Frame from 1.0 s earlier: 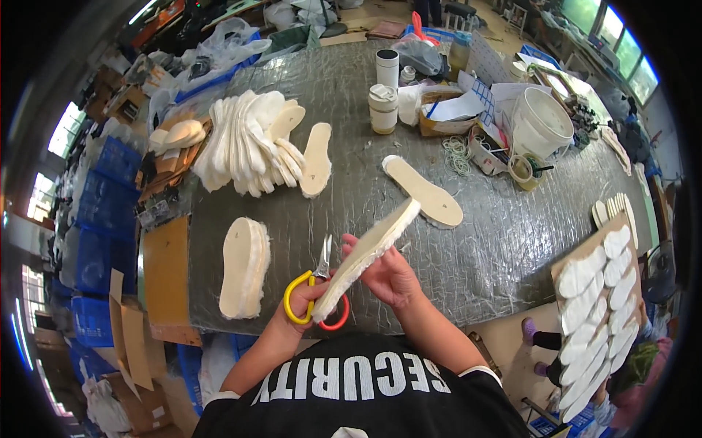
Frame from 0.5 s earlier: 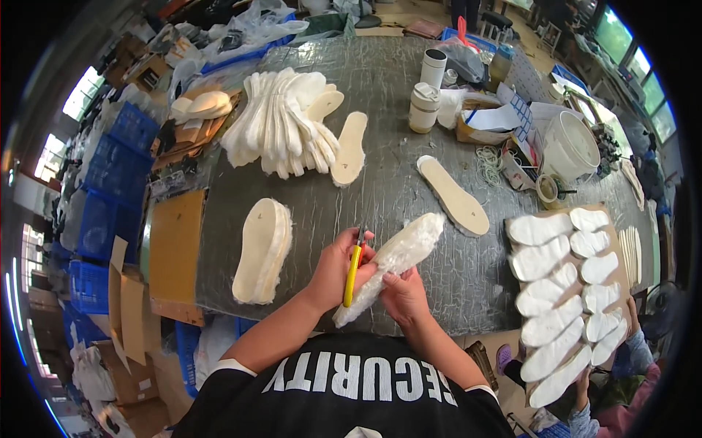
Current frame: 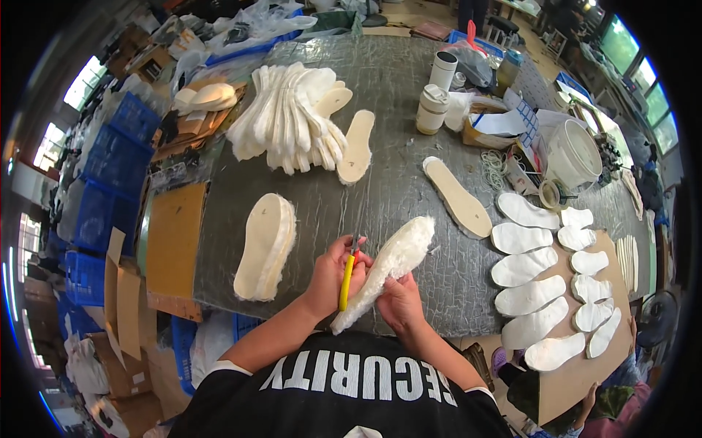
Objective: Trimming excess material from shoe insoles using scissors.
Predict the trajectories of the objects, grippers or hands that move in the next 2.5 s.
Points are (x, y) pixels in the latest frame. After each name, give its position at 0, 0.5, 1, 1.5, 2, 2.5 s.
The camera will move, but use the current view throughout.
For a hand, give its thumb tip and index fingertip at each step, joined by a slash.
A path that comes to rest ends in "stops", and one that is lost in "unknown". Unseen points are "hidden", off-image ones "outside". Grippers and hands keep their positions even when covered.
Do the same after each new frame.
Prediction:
yellow and red handled scissors: (350, 267) (345, 268) (327, 277) (267, 256) (288, 273) (214, 258)
cream fleece-backed insole: (386, 268) (384, 271) (373, 271) (328, 284) (339, 244) (249, 246)
left hand: (364, 268)/(361, 242) (367, 267)/(360, 243) (353, 279)/(341, 254) (298, 260)/(291, 243) (313, 281)/(296, 265) (230, 269)/(223, 253)
right hand: (384, 277)/(388, 253) (385, 277)/(384, 254) (380, 260)/(364, 245) (332, 271)/(313, 279) (350, 258)/(350, 259) (330, 295)/(326, 289)

